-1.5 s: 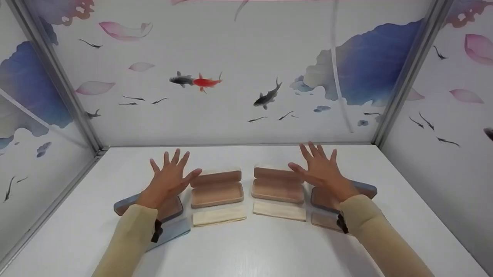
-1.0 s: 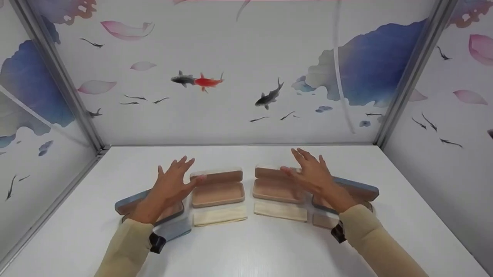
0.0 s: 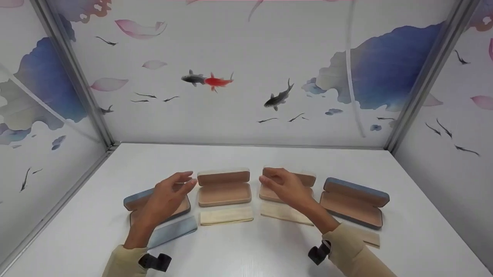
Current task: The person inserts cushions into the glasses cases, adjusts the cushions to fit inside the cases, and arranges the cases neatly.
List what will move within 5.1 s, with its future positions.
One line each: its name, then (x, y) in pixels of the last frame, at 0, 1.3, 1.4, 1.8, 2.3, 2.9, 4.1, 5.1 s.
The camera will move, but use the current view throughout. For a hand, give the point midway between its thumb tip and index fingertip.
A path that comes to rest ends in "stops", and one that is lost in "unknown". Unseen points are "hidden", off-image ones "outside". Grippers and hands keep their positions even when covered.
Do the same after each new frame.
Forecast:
light blue folded cloth: (173, 232) (173, 232) (173, 232) (173, 232) (173, 232) (173, 232) (160, 230) (158, 222)
left hand: (199, 177) (161, 206) (158, 208) (142, 220) (139, 229) (141, 233) (145, 234) (145, 222)
right hand: (266, 175) (211, 197) (209, 198) (202, 204) (195, 209) (196, 212) (194, 219) (194, 210)

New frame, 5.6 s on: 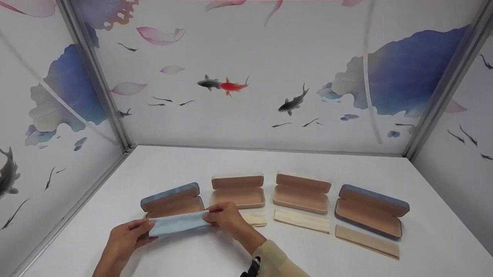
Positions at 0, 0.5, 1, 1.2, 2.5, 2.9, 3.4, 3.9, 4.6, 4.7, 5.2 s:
light blue folded cloth: (180, 223) (177, 213) (173, 203) (171, 203) (173, 210) (174, 211) stops
left hand: (159, 221) (155, 213) (151, 206) (151, 207) (153, 214) (154, 215) (154, 215) (154, 215) (152, 216) (149, 214) (141, 207)
right hand: (208, 214) (207, 201) (204, 191) (202, 190) (201, 198) (201, 199) (201, 200) (202, 199) (203, 200) (203, 198) (205, 186)

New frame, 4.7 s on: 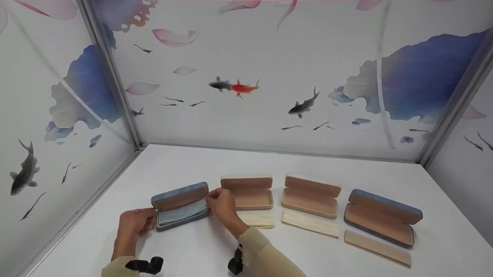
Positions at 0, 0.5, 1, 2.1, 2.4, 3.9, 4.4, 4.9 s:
left hand: (159, 211) (151, 204) (155, 201) (160, 202) (161, 202) (160, 204) (162, 206) (164, 205)
right hand: (211, 198) (214, 186) (211, 188) (208, 188) (208, 189) (211, 194) stops

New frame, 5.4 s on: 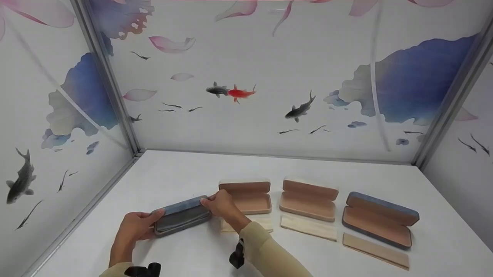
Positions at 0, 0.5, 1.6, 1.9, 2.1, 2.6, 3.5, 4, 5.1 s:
left hand: (163, 214) (164, 218) (164, 221) (164, 221) (165, 222) (164, 224) (160, 216) (164, 198) (199, 185)
right hand: (209, 205) (211, 208) (210, 205) (210, 207) (211, 207) (211, 209) (211, 205) (221, 193) (258, 184)

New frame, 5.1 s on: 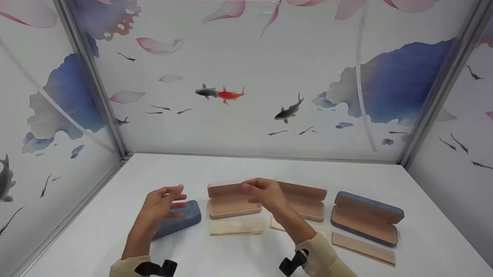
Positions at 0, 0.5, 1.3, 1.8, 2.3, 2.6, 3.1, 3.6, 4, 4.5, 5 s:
cream folded cloth: (236, 226) (236, 226) (236, 226) (236, 226) (236, 226) (236, 226) (239, 228) (240, 226) (238, 218) (238, 210) (239, 206)
left hand: (187, 188) (203, 191) (209, 203) (213, 213) (217, 218) (217, 218) (221, 226) (221, 222) (219, 213) (220, 206) (218, 204)
right hand: (247, 185) (260, 188) (263, 200) (263, 207) (262, 214) (261, 217) (261, 223) (262, 221) (263, 215) (262, 205) (265, 201)

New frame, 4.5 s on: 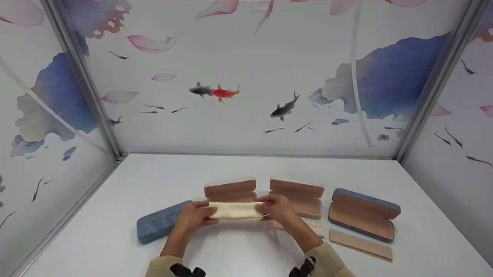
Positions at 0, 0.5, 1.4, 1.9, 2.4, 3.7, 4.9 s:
cream folded cloth: (235, 210) (235, 206) (232, 193) (233, 195) (233, 196) (232, 199) (231, 202)
left hand: (217, 205) (215, 204) (213, 193) (214, 193) (214, 195) (213, 199) (211, 200)
right hand: (259, 204) (263, 199) (259, 184) (260, 187) (259, 187) (258, 191) (257, 194)

